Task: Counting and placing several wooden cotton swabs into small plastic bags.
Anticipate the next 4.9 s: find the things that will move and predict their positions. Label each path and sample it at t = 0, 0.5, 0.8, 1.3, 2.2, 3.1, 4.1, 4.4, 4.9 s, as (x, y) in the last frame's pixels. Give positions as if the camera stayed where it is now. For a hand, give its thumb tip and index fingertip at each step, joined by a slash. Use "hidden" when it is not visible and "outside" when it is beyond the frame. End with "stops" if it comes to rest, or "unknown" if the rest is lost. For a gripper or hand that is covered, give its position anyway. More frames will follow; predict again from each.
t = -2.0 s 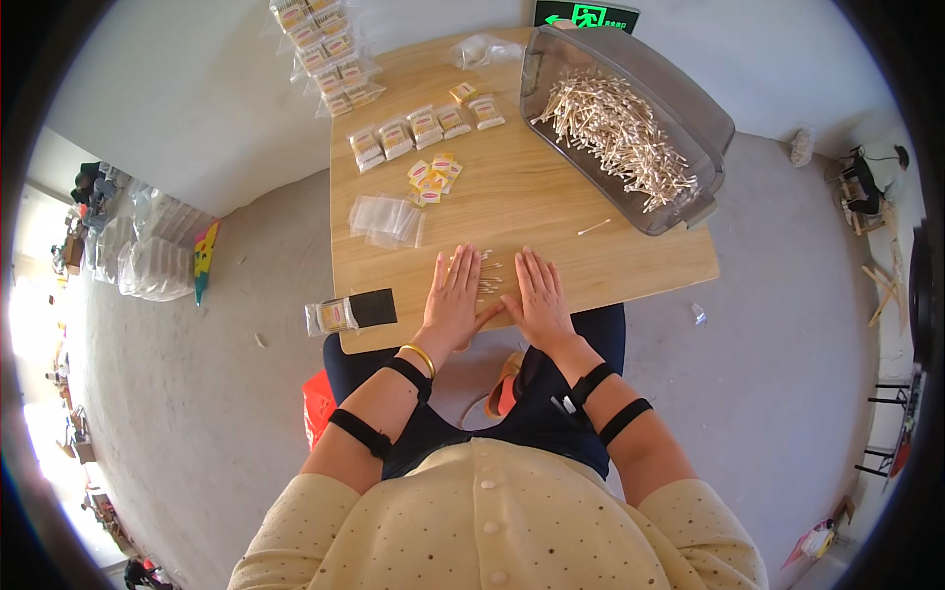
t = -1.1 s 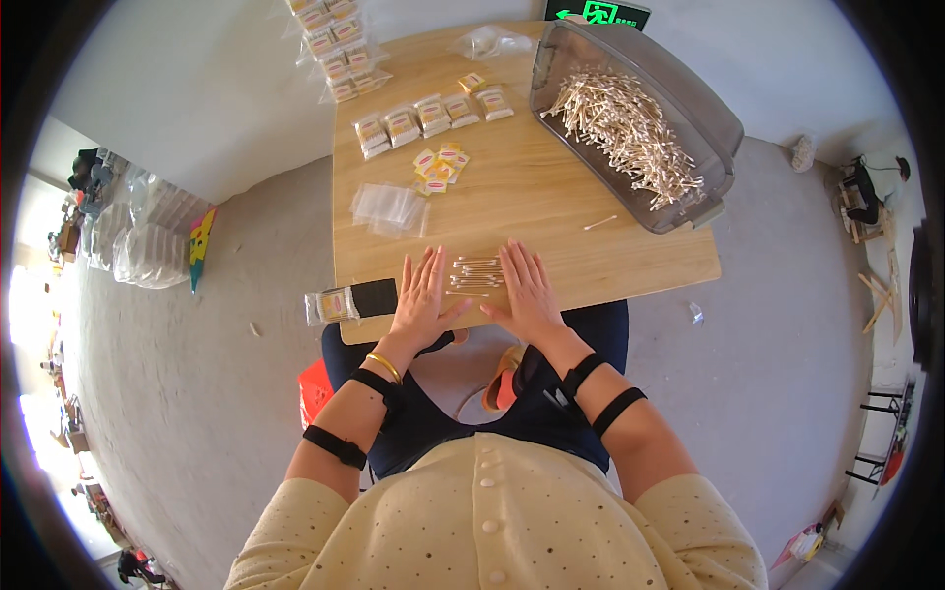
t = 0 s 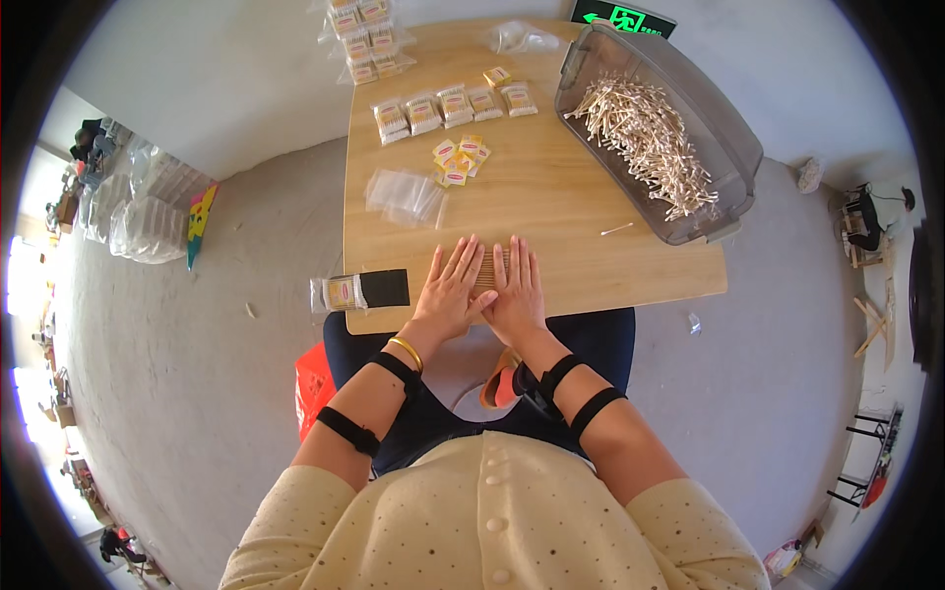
single wooden cotton swab: hidden hidden hidden hidden hidden hidden (472, 296) (470, 303) (452, 337)
left hand: (495, 294)/(479, 245) (487, 299)/(480, 249) (483, 285)/(469, 241) (476, 294)/(453, 248) (490, 295)/(472, 251) (468, 278)/(457, 252) (460, 303)/(455, 298) (453, 306)/(449, 300) (439, 338)/(435, 335)
right hand: (477, 293)/(500, 245) (476, 294)/(501, 243) (484, 294)/(506, 246) (485, 302)/(507, 250) (489, 290)/(498, 243) (501, 245)/(497, 244) (484, 306)/(489, 297) (483, 310)/(492, 302) (461, 339)/(465, 323)

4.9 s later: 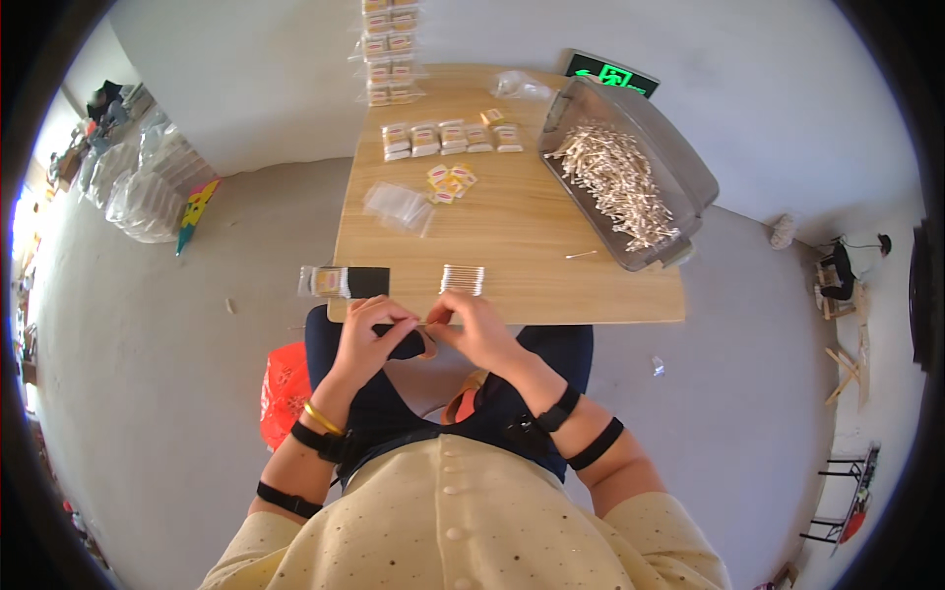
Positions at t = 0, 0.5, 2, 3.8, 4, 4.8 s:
single wooden cotton swab: (582, 254) (584, 252) (482, 263) hidden hidden hidden
left hand: (413, 323)/(410, 321) (253, 389)/(260, 404) (411, 313)/(412, 308) (429, 330)/(418, 311) stops
right hand: (433, 327)/(438, 314) (593, 257)/(595, 254) (502, 267)/(504, 264) (471, 301)/(464, 285) (473, 296)/(465, 281) (474, 283)/(470, 271)

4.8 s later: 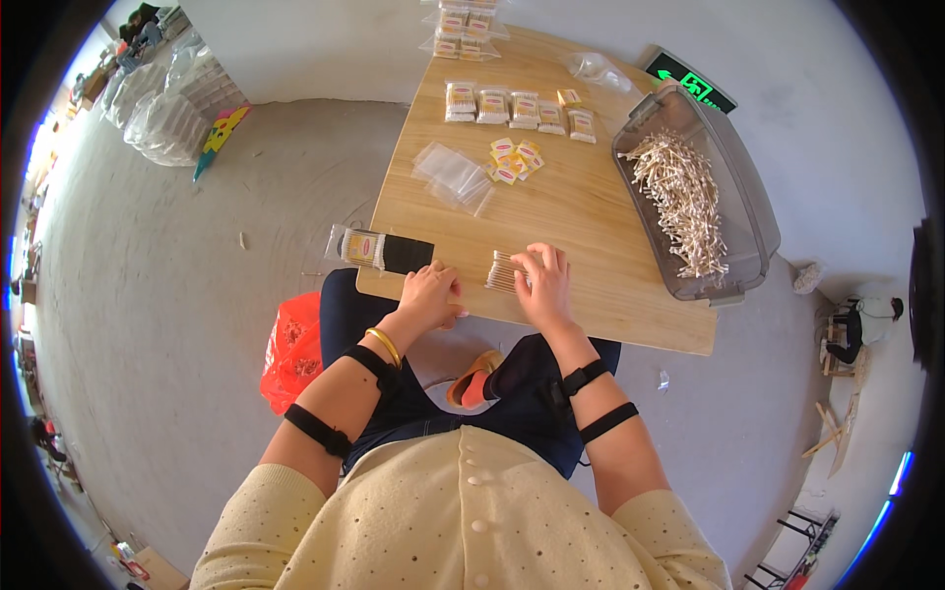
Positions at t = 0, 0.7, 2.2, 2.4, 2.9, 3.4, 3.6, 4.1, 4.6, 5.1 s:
bunch of wooden cotton swabs: (505, 271) (506, 274) hidden hidden hidden hidden (491, 273) (490, 273) (494, 273) (412, 258)
left hand: (460, 319)/(453, 293) (478, 299)/(466, 267) (477, 319)/(480, 277) (477, 319)/(481, 276) (480, 311)/(480, 271) (484, 305)/(482, 266) (485, 302)/(481, 263) (487, 298)/(483, 260) (444, 266)/(431, 236) (331, 221)/(334, 242)
right hand: (519, 275)/(517, 262) (511, 294)/(531, 255) unknown

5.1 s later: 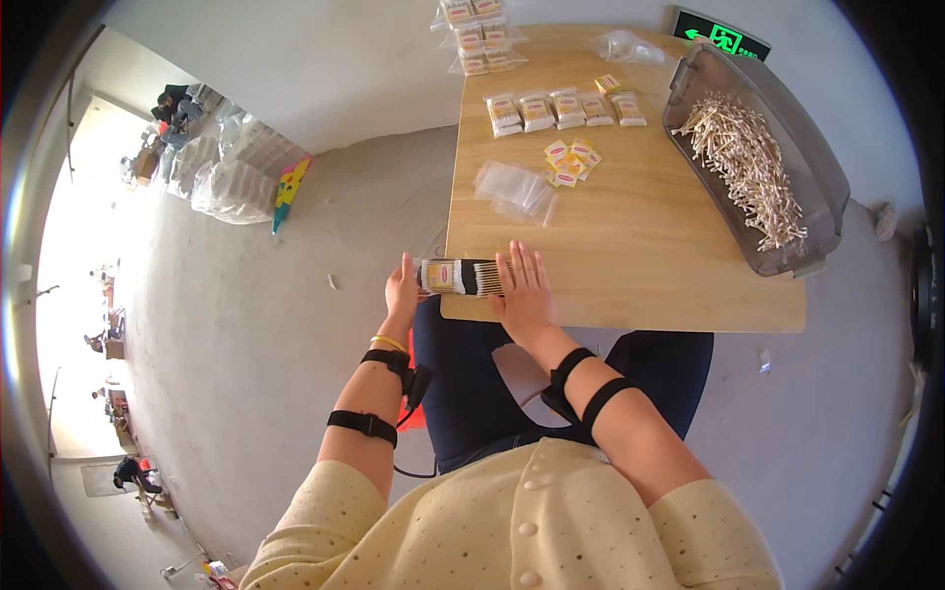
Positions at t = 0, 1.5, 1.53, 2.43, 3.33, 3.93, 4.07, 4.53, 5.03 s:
bunch of wooden cotton swabs: (490, 277) (453, 278) (452, 278) hidden hidden hidden hidden hidden hidden
handful of loose cotton swabs: hidden hidden hidden hidden (761, 218) (696, 200) (659, 203) (637, 204) (637, 204)
left hand: (407, 255)/(414, 273) (430, 250)/(435, 269) (431, 250)/(436, 268) (419, 252)/(422, 272) (553, 308)/(548, 314) (554, 307)/(550, 314) (553, 308)/(548, 314) (566, 310)/(560, 292) (595, 306)/(593, 280)
right hand: (491, 296)/(502, 252) (451, 312)/(477, 253) (449, 312)/(476, 253) (489, 305)/(495, 261) (752, 224)/(752, 215) (670, 208)/(667, 202) (626, 224)/(624, 211) (673, 262)/(680, 254) (643, 262)/(647, 258)

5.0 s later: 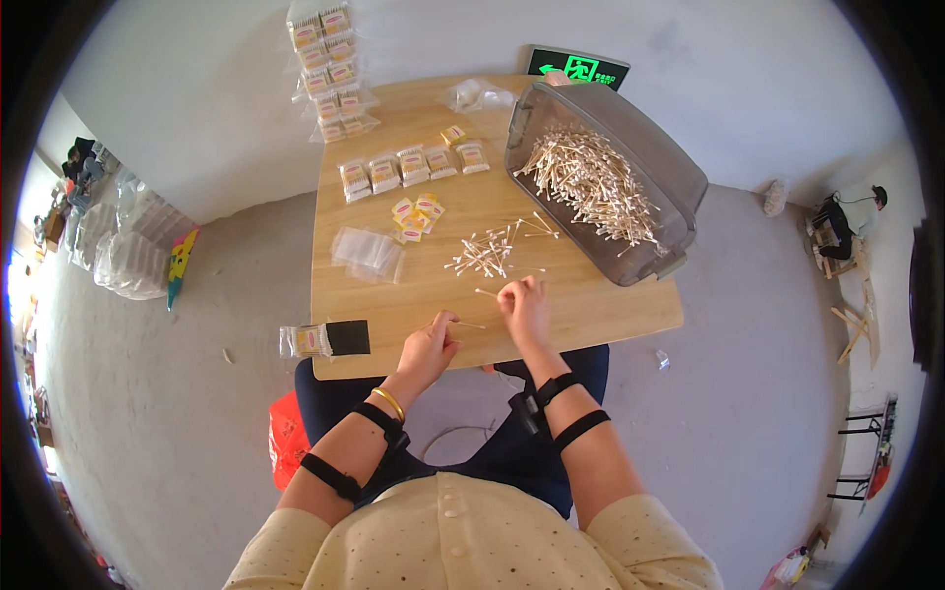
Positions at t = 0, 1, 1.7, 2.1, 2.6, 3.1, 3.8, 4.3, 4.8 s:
left hand: (459, 347)/(453, 324) (476, 365)/(465, 318) unknown
right hand: (502, 298)/(505, 294) (493, 277)/(496, 260) (515, 255)/(517, 260) (485, 298)/(490, 290) (504, 264)/(504, 259) (503, 262)/(506, 260) (528, 291)/(532, 291) (543, 290)/(541, 286) (486, 283)/(497, 267)

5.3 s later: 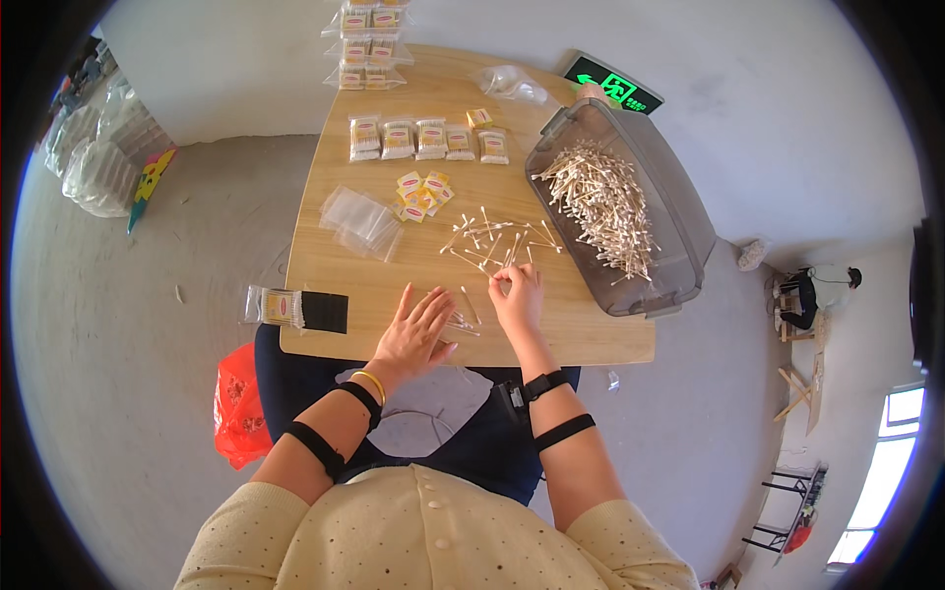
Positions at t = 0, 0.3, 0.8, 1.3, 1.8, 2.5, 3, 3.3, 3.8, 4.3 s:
small bunch of wooden cotton swabs: (461, 320) (461, 321) (460, 321) (463, 317) (452, 320) (443, 309) (438, 301) (429, 310) stops
left hand: (453, 345)/(453, 301) (453, 345)/(453, 300) (453, 347)/(459, 301) (452, 346)/(456, 300) (440, 350)/(448, 306) (438, 345)/(443, 302) (440, 336)/(441, 290) (430, 358)/(436, 312) unknown
right hand: (490, 282)/(496, 281) (474, 299)/(481, 292) (471, 275)/(475, 275) (496, 279)/(505, 275) (471, 306)/(472, 302) (433, 300)/(432, 278) (484, 308)/(486, 289) (481, 308)/(483, 289) (453, 313)/(453, 307) (450, 323)/(452, 318)

